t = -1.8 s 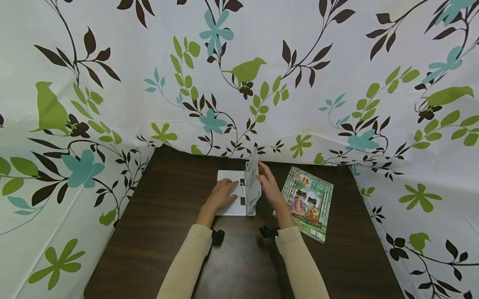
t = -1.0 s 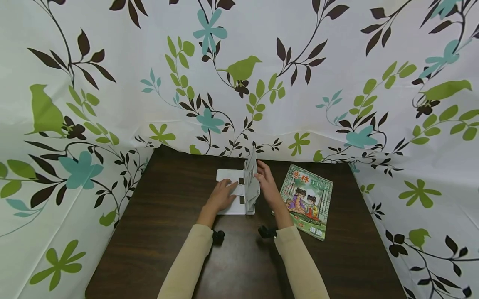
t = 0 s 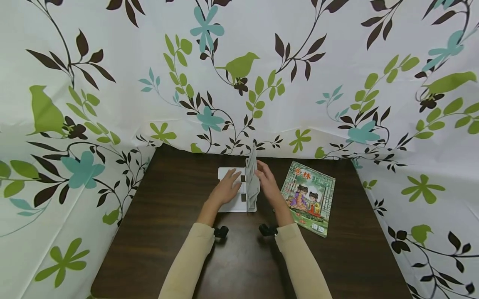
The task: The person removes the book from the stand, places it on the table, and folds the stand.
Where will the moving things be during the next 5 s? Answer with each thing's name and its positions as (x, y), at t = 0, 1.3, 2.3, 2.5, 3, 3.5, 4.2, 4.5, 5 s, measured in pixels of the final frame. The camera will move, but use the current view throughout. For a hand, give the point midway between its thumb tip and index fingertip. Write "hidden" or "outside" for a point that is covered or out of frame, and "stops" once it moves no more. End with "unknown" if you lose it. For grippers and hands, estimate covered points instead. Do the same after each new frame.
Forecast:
white folding book stand with cartoon print: (245, 184) (241, 185) (233, 183) (231, 184) (231, 186) stops
left hand: (238, 179) (238, 164) (217, 171) (211, 175) (208, 182) (210, 187) (215, 191) (216, 191) unknown
right hand: (254, 165) (247, 168) (244, 187) (242, 188) (235, 192) (232, 196) (233, 196) (233, 196) (245, 176)

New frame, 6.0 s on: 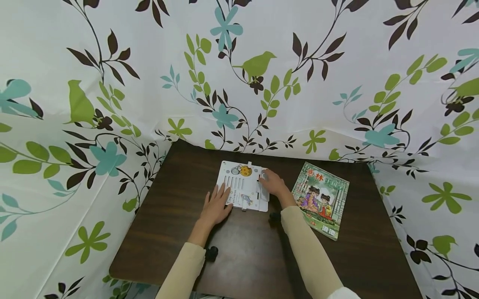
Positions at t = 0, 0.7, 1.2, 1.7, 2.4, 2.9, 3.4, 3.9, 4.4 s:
left hand: (229, 197) (228, 197) (227, 195) (226, 191) (224, 184) (228, 180) (231, 176) (235, 173) (239, 171)
right hand: (260, 175) (262, 178) (264, 182) (265, 186) (267, 192) (266, 199) (265, 204) (262, 210) (260, 214)

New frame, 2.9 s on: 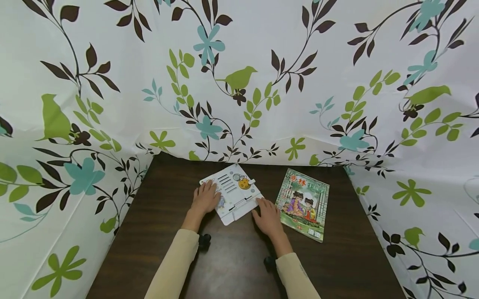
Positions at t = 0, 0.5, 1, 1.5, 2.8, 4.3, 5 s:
left hand: (214, 189) (217, 186) (221, 183) (225, 181) (226, 193) (224, 213) (225, 213)
right hand: (253, 207) (252, 211) (249, 218) (248, 221) (246, 212) (244, 217) (243, 217)

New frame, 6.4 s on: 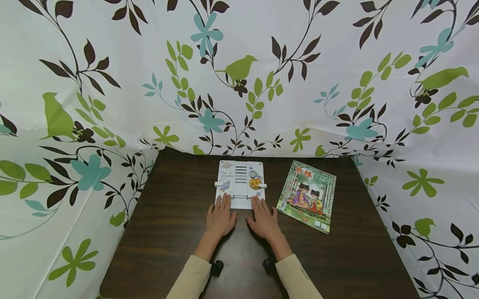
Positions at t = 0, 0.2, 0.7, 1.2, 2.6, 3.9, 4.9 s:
left hand: (231, 205) (230, 205) (222, 197) (212, 188) (214, 187) (214, 187) (218, 184)
right hand: (248, 209) (248, 209) (250, 208) (250, 209) (251, 206) (261, 188) (260, 185)

